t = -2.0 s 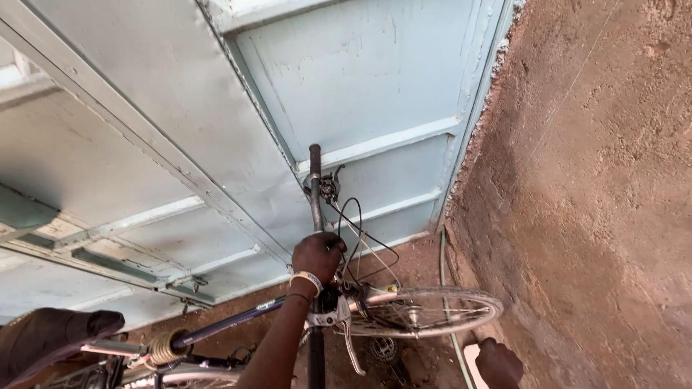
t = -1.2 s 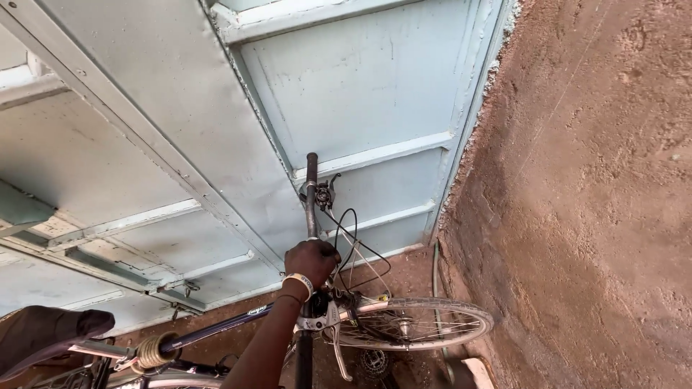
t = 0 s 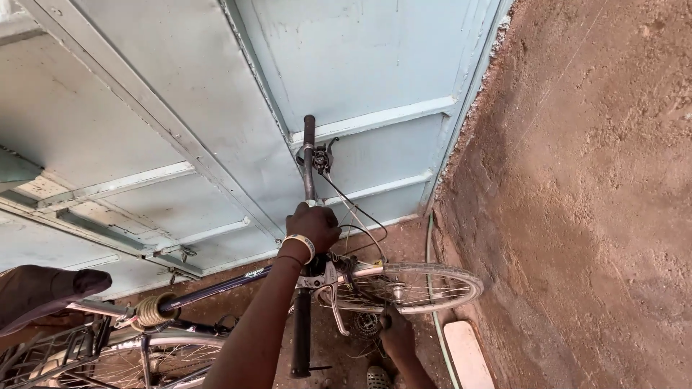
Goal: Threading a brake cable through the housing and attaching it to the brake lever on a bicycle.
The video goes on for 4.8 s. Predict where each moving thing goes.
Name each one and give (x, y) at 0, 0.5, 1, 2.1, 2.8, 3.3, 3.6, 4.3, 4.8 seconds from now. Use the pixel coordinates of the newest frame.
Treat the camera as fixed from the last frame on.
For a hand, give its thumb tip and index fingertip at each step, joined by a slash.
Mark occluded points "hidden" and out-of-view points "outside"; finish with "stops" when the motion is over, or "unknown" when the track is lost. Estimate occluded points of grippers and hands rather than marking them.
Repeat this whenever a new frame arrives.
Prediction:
thin silver brake cable: hidden hidden hidden hidden hidden hidden hidden (346, 306) (317, 353)
left hand: (335, 230)/(336, 228) (329, 229)/(333, 227) (332, 229)/(335, 214) (341, 283)/(338, 281) (341, 277)/(346, 280) (337, 282)/(344, 286) (340, 278)/(342, 276) (336, 320)/(328, 313) (303, 377)/(304, 370)
right hand: (382, 319)/(379, 311) (369, 300)/(373, 302) (345, 276)/(347, 277) (347, 250)/(349, 247) (348, 249)/(349, 247) (350, 248)/(351, 246) (349, 253)/(351, 252) (350, 286)/(351, 287) (341, 332)/(335, 329)

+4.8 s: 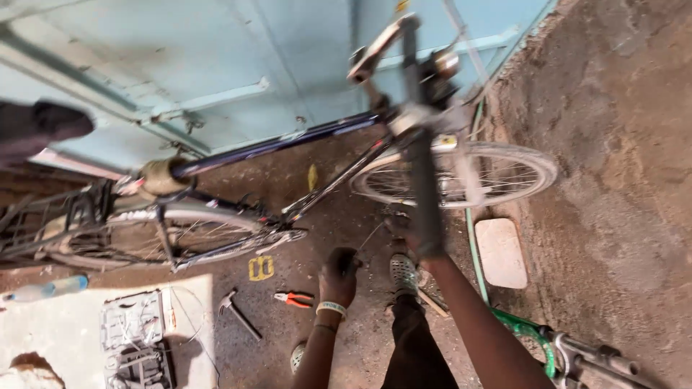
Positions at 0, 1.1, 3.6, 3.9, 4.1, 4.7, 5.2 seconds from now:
thin silver brake cable: (371, 236) outside hidden hidden hidden hidden (196, 330)
curved black cable housing: (201, 308) (201, 308) (201, 308) (198, 303) (200, 301) (182, 304) (152, 321)
left hand: (355, 259)/(356, 252) outside (192, 343)/(190, 340) (198, 338)/(193, 336) (199, 339)/(194, 339) (201, 343)/(204, 343) (177, 369)/(179, 366)
right hand: (403, 213)/(391, 211) outside unknown

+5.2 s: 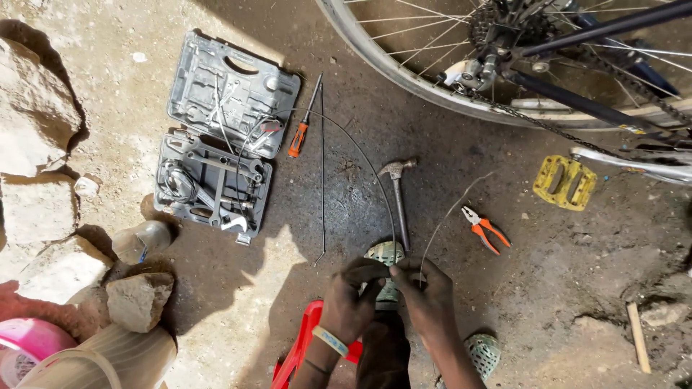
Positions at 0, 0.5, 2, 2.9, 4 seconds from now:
thin silver brake cable: (438, 229) (426, 260) (673, 375) hidden hidden
curved black cable housing: (365, 157) (399, 340) (41, 241) outside outside
left hand: (383, 280)/(391, 278) (402, 249)/(409, 258) (279, 232)/(282, 219) unknown
right hand: (393, 270)/(395, 269) (395, 276)/(386, 287) outside unknown

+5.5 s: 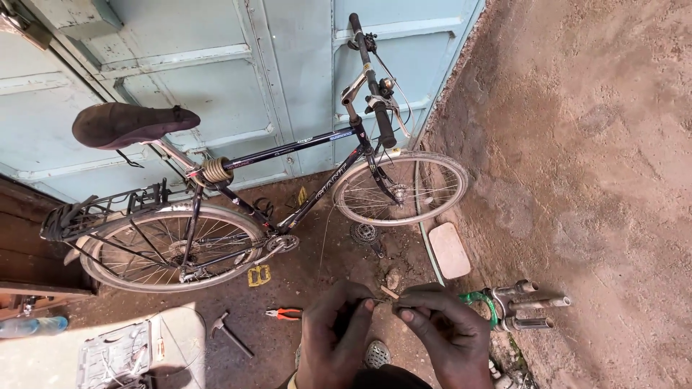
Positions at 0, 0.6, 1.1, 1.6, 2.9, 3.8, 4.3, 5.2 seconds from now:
thin silver brake cable: (383, 301) (365, 293) (363, 288) (364, 284) (361, 278) (360, 289) (360, 292) (362, 312)
left hand: (370, 305)/(372, 310) (352, 290)/(356, 297) (355, 290)/(359, 294) (353, 286)/(356, 292) (351, 278)/(354, 285) (349, 288)/(354, 289) (348, 284)/(352, 289) (342, 319)/(354, 313)
right hand: (400, 315)/(401, 305) (378, 303)/(380, 296) (370, 299)/(371, 295) (374, 295)/(375, 291) (371, 287)/(371, 281) (364, 294)/(360, 294) (369, 297)/(368, 299) (370, 314)/(375, 336)

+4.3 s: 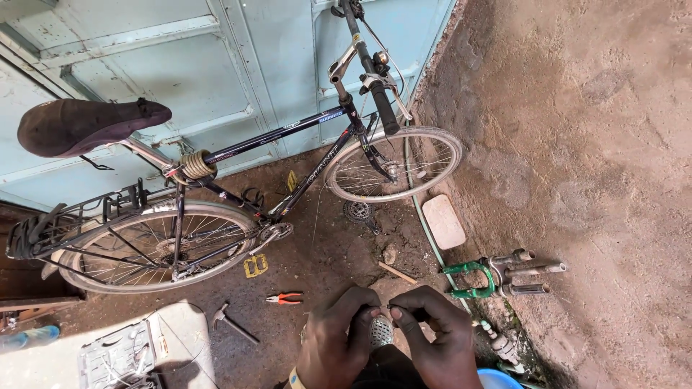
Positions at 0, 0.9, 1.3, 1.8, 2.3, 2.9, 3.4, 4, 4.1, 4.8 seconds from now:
thin silver brake cable: (385, 308) (388, 328) (389, 331) (396, 345) (391, 339) (400, 348) (373, 322) (366, 324) (371, 316) (375, 292)
left hand: (373, 305)/(378, 309) (369, 339)/(382, 332) (382, 335)/(382, 339) (392, 346)/(393, 350) (377, 340)/(380, 342) (388, 347)/(397, 350) (350, 330)/(357, 331) (304, 291)/(310, 289) (308, 281)/(314, 281) (361, 291)/(360, 289)
right hand: (393, 310)/(393, 312) (396, 328)/(404, 350) (399, 335)/(390, 334) (401, 347)/(399, 346) (402, 346)/(400, 345) (408, 351)/(409, 363) (463, 325)/(459, 331) outside outside (401, 297)/(392, 293)

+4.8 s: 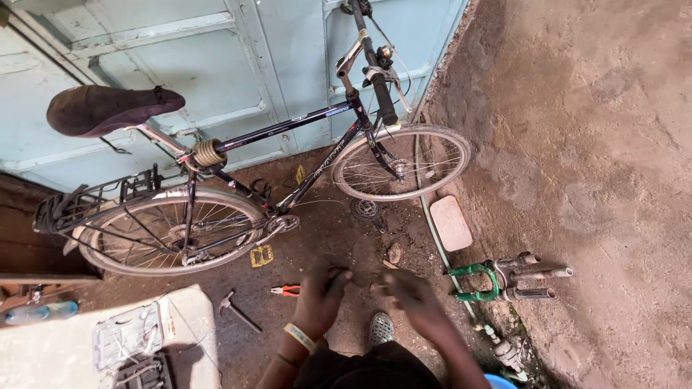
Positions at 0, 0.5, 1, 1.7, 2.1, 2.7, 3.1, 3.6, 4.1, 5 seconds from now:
thin silver brake cable: (362, 276) (359, 263) (363, 255) (337, 270) (320, 262) (339, 204) (343, 200) (342, 202) (351, 189) (357, 201)
left hand: (347, 273)/(347, 272) (334, 291)/(329, 301) (351, 310)/(357, 322) unknown
right hand: (387, 282)/(380, 279) (343, 286)/(342, 287) (354, 296)/(355, 301) (403, 217)/(396, 222) (372, 203)/(371, 208) (343, 207)/(340, 211) (354, 173)/(354, 179) (355, 173)/(357, 177) (359, 181)/(355, 187) (363, 195)/(361, 194)

